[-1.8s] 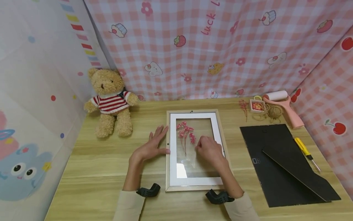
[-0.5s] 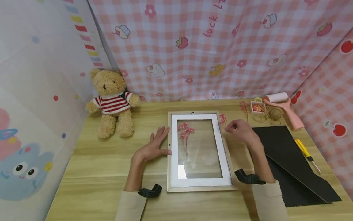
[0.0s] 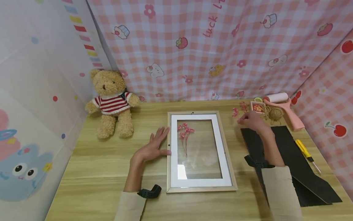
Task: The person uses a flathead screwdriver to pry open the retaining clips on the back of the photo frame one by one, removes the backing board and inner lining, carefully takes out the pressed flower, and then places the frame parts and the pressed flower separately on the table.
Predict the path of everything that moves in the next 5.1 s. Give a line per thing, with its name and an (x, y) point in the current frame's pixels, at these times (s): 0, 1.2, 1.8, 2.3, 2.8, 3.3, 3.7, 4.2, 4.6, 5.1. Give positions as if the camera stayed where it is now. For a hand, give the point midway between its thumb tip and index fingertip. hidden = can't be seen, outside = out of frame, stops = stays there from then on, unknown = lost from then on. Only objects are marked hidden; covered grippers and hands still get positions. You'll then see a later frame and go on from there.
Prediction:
large pink pressed flower sprig: (185, 134) (185, 134) (185, 134) (185, 134) (185, 134) (185, 132) (183, 131) (183, 130) (189, 124) (208, 116)
right hand: (237, 123) (243, 115) (214, 125) (196, 140) (186, 148) (185, 150) (185, 150) (188, 149) (192, 142) (208, 133)

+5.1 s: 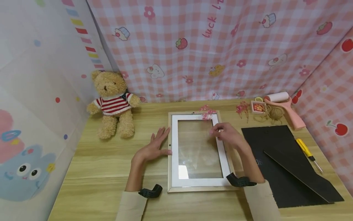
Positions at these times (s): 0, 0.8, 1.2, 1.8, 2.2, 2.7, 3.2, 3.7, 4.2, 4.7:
large pink pressed flower sprig: (208, 115) (230, 107) stops
wooden photo frame: (199, 149) (199, 149) (199, 149) (199, 149) (197, 150) (186, 152) stops
white rectangular mat board: (199, 149) (199, 149) (199, 149) (199, 149) (197, 150) (186, 152) (186, 152) (185, 150) (186, 148) (203, 151)
clear plastic sheet: (199, 149) (199, 149) (199, 149) (199, 149) (197, 150) (186, 152) stops
left hand: (171, 138) (171, 138) (171, 138) (172, 137) (171, 135) (163, 138) (160, 138) (161, 137) (162, 137) (175, 139)
right hand: (208, 133) (231, 119) (234, 117) (226, 131) (219, 138) (210, 141) (210, 143) (210, 140) (206, 133) (224, 138)

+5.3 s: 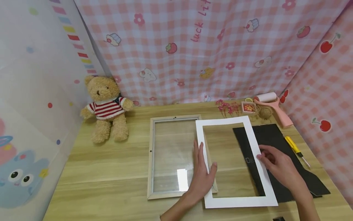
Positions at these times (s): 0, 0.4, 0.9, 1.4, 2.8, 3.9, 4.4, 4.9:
white rectangular mat board: (232, 160) (244, 162) (247, 163) (245, 164) stops
left hand: (206, 149) (223, 152) (228, 156) (226, 157) (153, 137) (152, 135) (149, 137) (150, 137)
right hand: (253, 150) (264, 151) (263, 151) (263, 150) (200, 137) stops

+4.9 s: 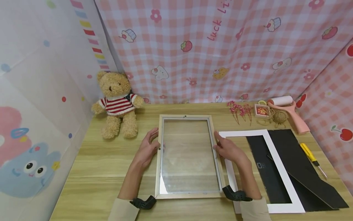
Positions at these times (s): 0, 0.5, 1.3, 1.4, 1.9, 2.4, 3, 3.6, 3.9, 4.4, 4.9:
left hand: (159, 136) (160, 136) (162, 135) (162, 135) (163, 135) (164, 136) (165, 136) (165, 137) (164, 137) (165, 132) (164, 129)

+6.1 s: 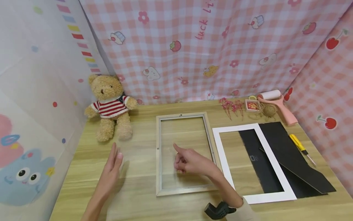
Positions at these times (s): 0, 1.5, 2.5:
clear plastic sheet: (147, 167) (108, 181) (108, 184)
left hand: (120, 146) (91, 167) (96, 168)
right hand: (172, 153) (133, 168) (138, 166)

